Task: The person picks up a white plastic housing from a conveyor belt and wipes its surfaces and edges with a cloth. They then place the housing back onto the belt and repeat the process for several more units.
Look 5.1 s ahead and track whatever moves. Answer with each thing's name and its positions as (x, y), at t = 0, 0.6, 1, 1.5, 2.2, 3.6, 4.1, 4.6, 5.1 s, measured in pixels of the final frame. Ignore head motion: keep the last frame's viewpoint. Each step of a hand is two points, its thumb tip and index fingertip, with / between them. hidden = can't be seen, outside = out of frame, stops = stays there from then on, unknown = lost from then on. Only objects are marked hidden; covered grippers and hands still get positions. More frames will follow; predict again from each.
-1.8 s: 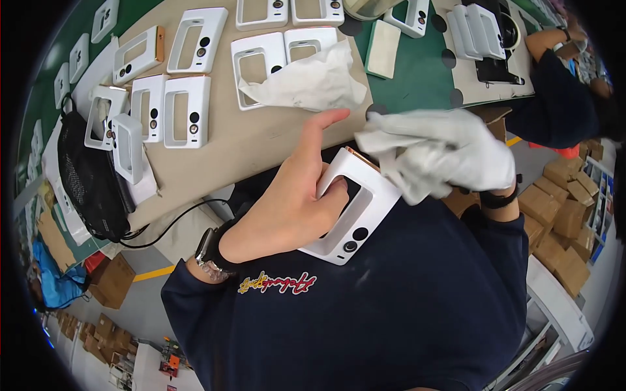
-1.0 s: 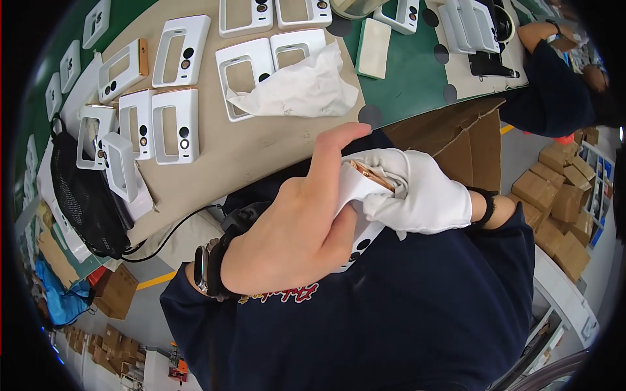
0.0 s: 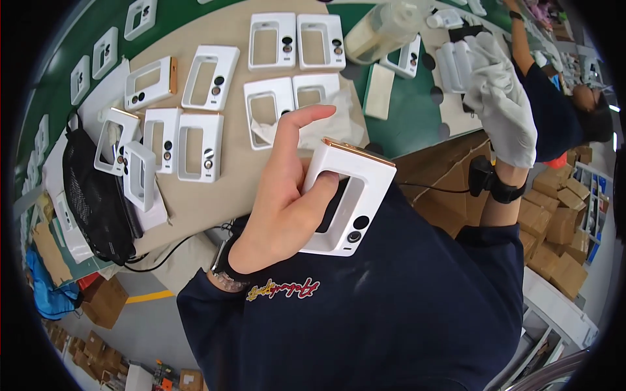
white plastic housing with gold end: (346, 199) (337, 173) (340, 168) (346, 190) (349, 214) (355, 230) (368, 221) (360, 211) (361, 219)
white wiping cloth: (486, 78) (421, 9) (418, 25) (424, 32) (435, 140) (395, 214) (384, 230) (385, 184) (407, 148)
left hand: (335, 187)/(335, 122) (332, 145)/(348, 110) (328, 134)/(347, 105) (318, 160)/(346, 128) (332, 189)/(356, 165) (336, 208)/(365, 189) (338, 213)/(371, 196) (336, 213)/(362, 157) (329, 206)/(344, 138)
right hand: (487, 88)/(475, 63) (420, 21)/(414, 2) (424, 40)/(406, 22) (436, 33)/(411, 22) (455, 131)/(432, 106) (393, 235)/(380, 199) (393, 234)/(386, 205) (372, 209)/(388, 180) (406, 150)/(396, 109)

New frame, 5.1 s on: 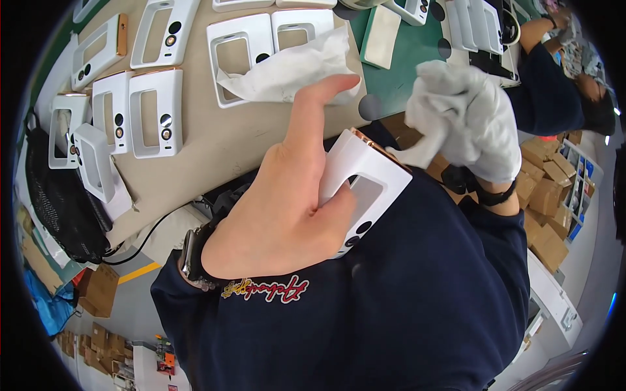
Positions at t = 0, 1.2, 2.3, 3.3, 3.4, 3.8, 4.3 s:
white plastic housing with gold end: (360, 191) (310, 73) (280, 66) hidden hidden hidden hidden
white wiping cloth: (440, 112) (532, 157) (405, 101) (466, 79) (453, 70) (547, 42) outside
white plastic housing with gold end: hidden hidden hidden hidden hidden outside (426, 48)
left hand: (326, 184)/(347, 89) (231, 38)/(286, 14) outside unknown
right hand: (438, 115)/(428, 57) (389, 149)/(375, 114) (378, 135)/(366, 102) (501, 60)/(465, 62) (494, 55)/(460, 60) (574, 77)/(559, 24) outside

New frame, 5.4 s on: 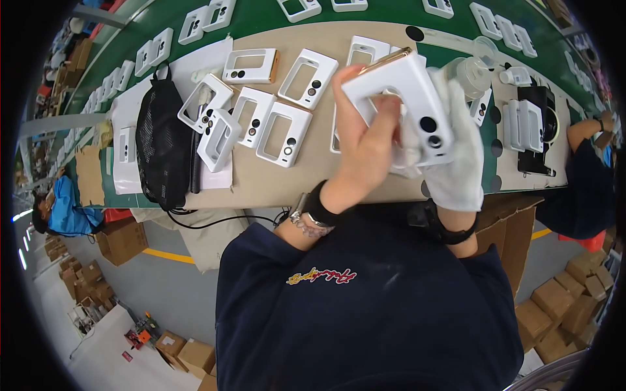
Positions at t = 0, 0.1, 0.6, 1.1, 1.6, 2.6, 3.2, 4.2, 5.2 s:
white wiping cloth: (421, 152) (413, 150) (396, 113) (433, 98) (496, 165) (404, 105) (420, 120) (436, 127) (413, 169)
white plastic housing with gold end: (399, 109) (393, 108) (376, 184) (347, 53) (399, 7) stops
white plastic housing with gold end: (349, 4) (349, 4) (349, 4) (349, 4) (349, 4) (374, 116) (396, 140) (411, 140) (392, 106)
left hand: (396, 101)/(370, 71) (390, 97)/(373, 63) (414, 181)/(423, 160) (385, 42)/(375, 20) outside (376, 123)/(372, 86) (389, 158)/(394, 88) (384, 141)/(390, 91) (363, 101)/(361, 72)
right hand: (440, 113)/(467, 78) (433, 106)/(426, 81) (393, 125)/(384, 95) (427, 103)/(428, 70) (511, 160)/(502, 141) (389, 86)/(374, 67) (402, 101)/(400, 110) (425, 113)/(436, 79) (394, 173)/(401, 122)

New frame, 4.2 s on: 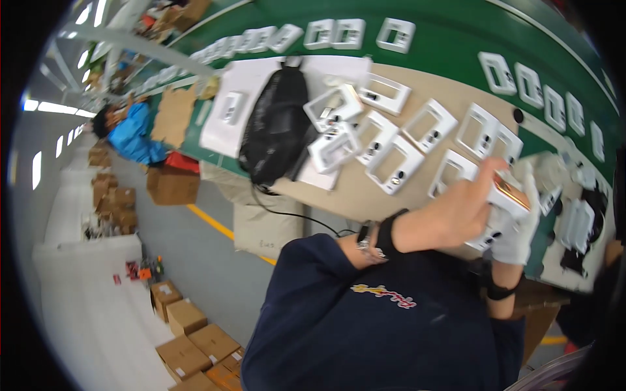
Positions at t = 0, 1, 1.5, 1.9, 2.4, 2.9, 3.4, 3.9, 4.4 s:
white wiping cloth: (518, 205) (498, 233) (510, 172) (544, 212) (556, 265) (560, 249) (519, 169) (521, 203) (526, 214)
white plastic housing with gold end: (499, 210) (491, 178) (478, 207) (481, 111) (544, 94) stops
white plastic housing with gold end: (395, 35) (395, 35) (395, 35) (395, 35) (414, 43) (446, 59) (466, 192) (493, 160) (475, 182)
left hand: (481, 204)/(499, 166) (484, 168)/(484, 142) (483, 163)/(506, 180) (511, 95)/(500, 75) (459, 36)/(441, 20) (469, 54)/(462, 37) (481, 190)/(494, 144) (500, 186)/(491, 145) (483, 181)/(492, 148)
right hand: (515, 192)/(530, 165) (482, 231)/(502, 194) (503, 168)/(507, 146) (562, 194)/(558, 184) (575, 256)/(558, 245) (571, 238)/(571, 217) (499, 166)/(499, 144) (546, 197)/(534, 171) (524, 198)/(528, 172)

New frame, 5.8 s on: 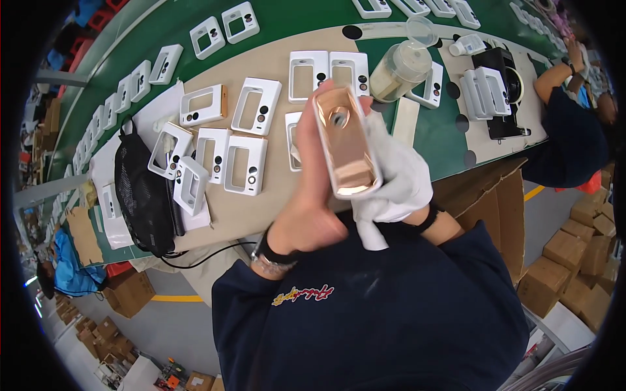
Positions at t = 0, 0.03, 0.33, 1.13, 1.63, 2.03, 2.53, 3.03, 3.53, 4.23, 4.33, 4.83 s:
white wiping cloth: (383, 191) (389, 185) (422, 174) (427, 196) (459, 179) (437, 96) (432, 138) (359, 109) (377, 128) (309, 67) (307, 94) (336, 88)
white plastic housing with gold end: (346, 142) (345, 150) (349, 193) outside outside stops
white plastic housing with gold end: (240, 22) (240, 22) (240, 22) (240, 22) (260, 3) (309, 75) (329, 188) (334, 172) (303, 110) (214, 95) (217, 99) (277, 125)
left hand: (355, 171)/(315, 87) (376, 202)/(329, 91) (399, 227)/(347, 109) outside (272, 2)/outside (350, 48)/outside (322, 159)/(313, 137) (324, 164)/(330, 142) (287, 122)/(310, 114) (245, 129)/(228, 112) (242, 123)/(231, 106) (256, 120)/(270, 110)
right hand: (352, 205)/(355, 129) (353, 205)/(355, 135) (354, 191)/(346, 148) (415, 180)/(402, 160) (466, 158)/(449, 144) (470, 108)/(445, 63) (376, 159)/(380, 123) (362, 102)/(335, 82) (369, 120)/(373, 80) (275, 95)/(279, 59) (255, 124)/(261, 75) (324, 112)/(306, 79)

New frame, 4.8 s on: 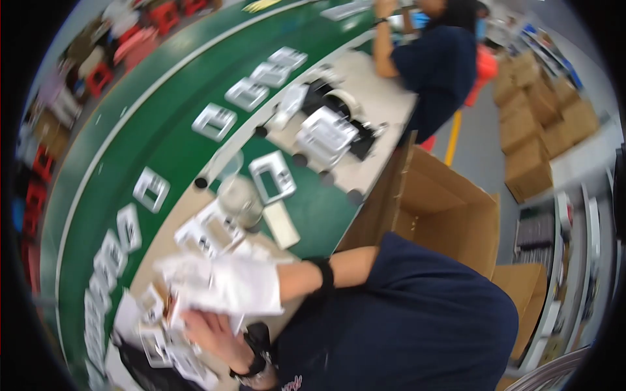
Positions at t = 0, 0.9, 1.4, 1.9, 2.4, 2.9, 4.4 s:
white wiping cloth: (196, 279) (285, 230) (305, 233) (203, 254) (252, 313) (227, 302) (304, 231)
white plastic housing with gold end: (191, 311) (184, 148) (201, 135) stops
white plastic housing with gold end: (151, 190) (151, 190) (169, 159) (186, 268) (202, 311) (239, 318) (203, 139)
left hand: (181, 311)/(187, 294) (174, 133)/(186, 153) (161, 159)/(146, 153) (219, 257)/(173, 237) (197, 307)/(180, 300) (238, 315)/(194, 293) (183, 141)/(173, 140)
right hand: (198, 299)/(179, 284) (274, 236)/(257, 222) (299, 239)/(280, 237) (210, 268)/(188, 243) (226, 308)/(210, 286) (231, 312)/(230, 302) (299, 228)/(286, 229)

